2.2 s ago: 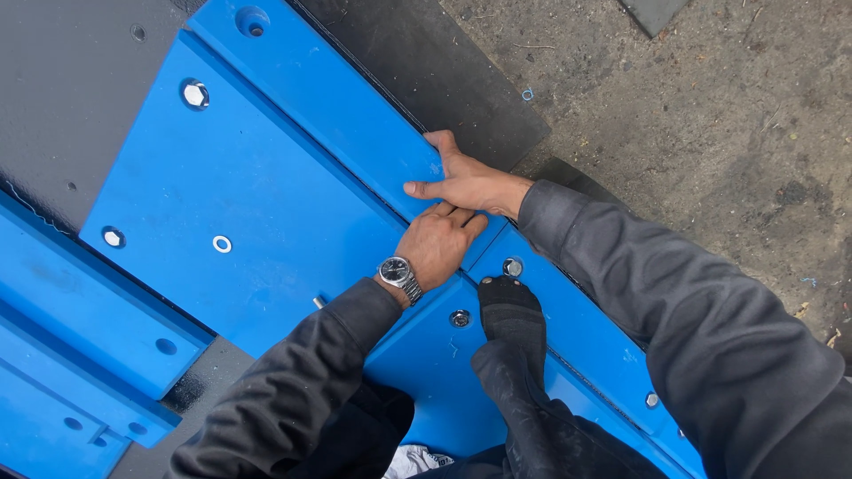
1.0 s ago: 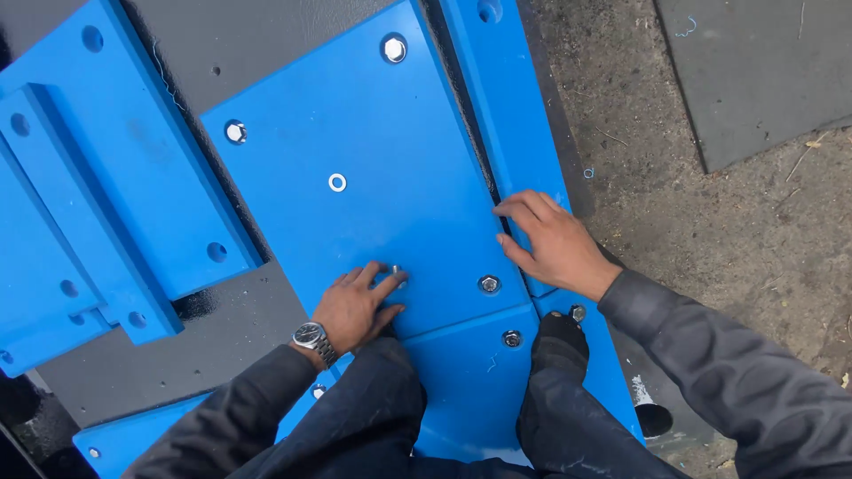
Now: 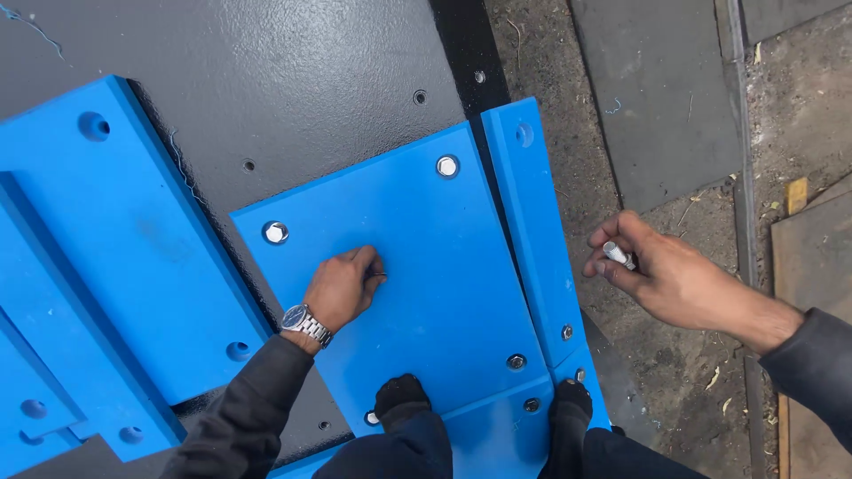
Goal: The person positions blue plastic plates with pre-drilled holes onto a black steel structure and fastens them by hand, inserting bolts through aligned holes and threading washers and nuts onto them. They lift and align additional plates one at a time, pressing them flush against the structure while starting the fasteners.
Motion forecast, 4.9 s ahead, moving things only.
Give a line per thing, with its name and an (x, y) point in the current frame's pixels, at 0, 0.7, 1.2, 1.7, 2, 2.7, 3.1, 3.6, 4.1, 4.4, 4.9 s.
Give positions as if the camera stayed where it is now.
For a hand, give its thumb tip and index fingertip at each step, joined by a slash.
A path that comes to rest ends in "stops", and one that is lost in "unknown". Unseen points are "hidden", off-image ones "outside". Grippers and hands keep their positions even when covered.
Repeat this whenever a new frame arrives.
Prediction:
narrow blue plastic plate: (539, 236) (539, 236) (583, 242) (552, 245) (542, 235) (540, 236) (543, 235) (543, 234) (538, 238) (537, 243) (554, 235)
silver hex bolt: (618, 254) (607, 200) (605, 147) (554, 162) (527, 136) (521, 139) (520, 138) (519, 142) (514, 150) stops
flat silver washer: (379, 274) (598, 189) (619, 140) (566, 155) (536, 128) hidden hidden hidden hidden hidden hidden
left hand: (385, 281)/(379, 266) (606, 202)/(597, 183) (584, 157)/(568, 153) (544, 107)/(535, 116) (532, 102)/(532, 110) stops
right hand: (599, 264)/(596, 247) (623, 214)/(632, 183) (608, 155)/(611, 133) (563, 164)/(564, 146) (529, 136)/(534, 119) (524, 141)/(528, 123) (526, 136)/(530, 127) (523, 139)/(532, 133) (512, 144)/(529, 146) (511, 141)/(529, 143) (516, 145)/(529, 136)

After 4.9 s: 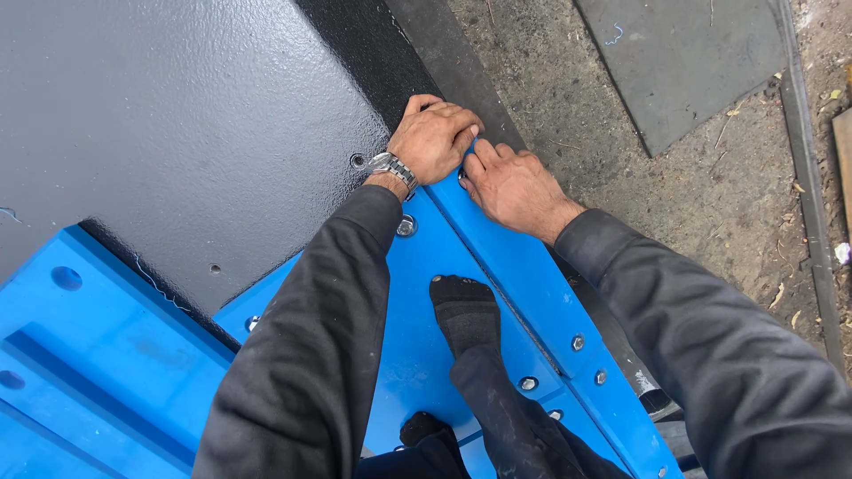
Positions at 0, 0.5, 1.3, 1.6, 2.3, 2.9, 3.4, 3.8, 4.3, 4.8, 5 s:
narrow blue plastic plate: (519, 261) (519, 260) (511, 267) (510, 266) (513, 258) (521, 238) stops
silver hex bolt: (463, 176) (468, 174) (465, 171) (465, 170) (463, 166) (461, 162) (464, 163) (465, 157) (466, 153) stops
left hand: (474, 129)/(477, 130) (476, 132)/(477, 130) (477, 133)/(477, 130) (475, 130)/(476, 128) (471, 132)/(474, 121) (353, 223)/(349, 207) (342, 283)/(322, 255) (343, 282)/(322, 255) (341, 285)/(319, 258) (336, 280)/(311, 255) (334, 283)/(311, 260)
right hand: (463, 185)/(478, 169) (464, 185)/(485, 173) (461, 183)/(483, 176) (459, 176)/(482, 174) (460, 173)/(485, 176) (457, 170)/(480, 164) (466, 166)/(483, 158) (465, 167)/(481, 154) (458, 163)/(479, 154) (505, 168)/(519, 176) (586, 233)/(585, 235)

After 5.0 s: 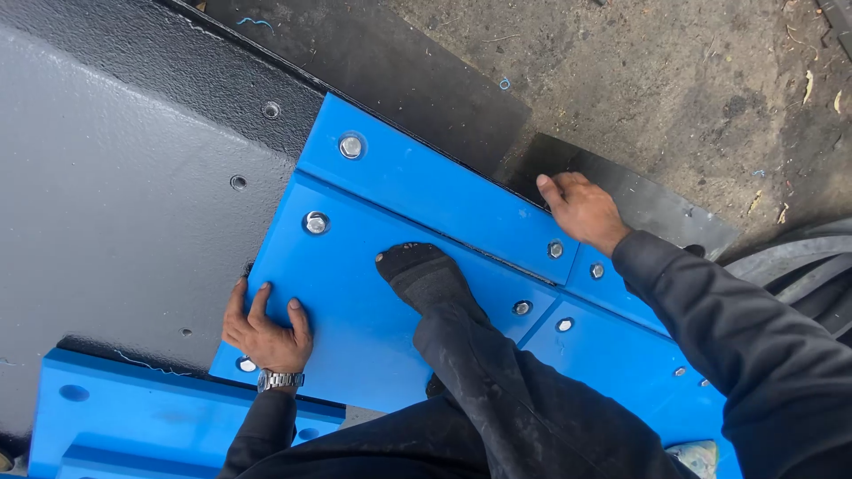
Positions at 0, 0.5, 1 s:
right hand: (536, 188)/(546, 188) (565, 256)/(566, 220) (564, 270)/(576, 257)

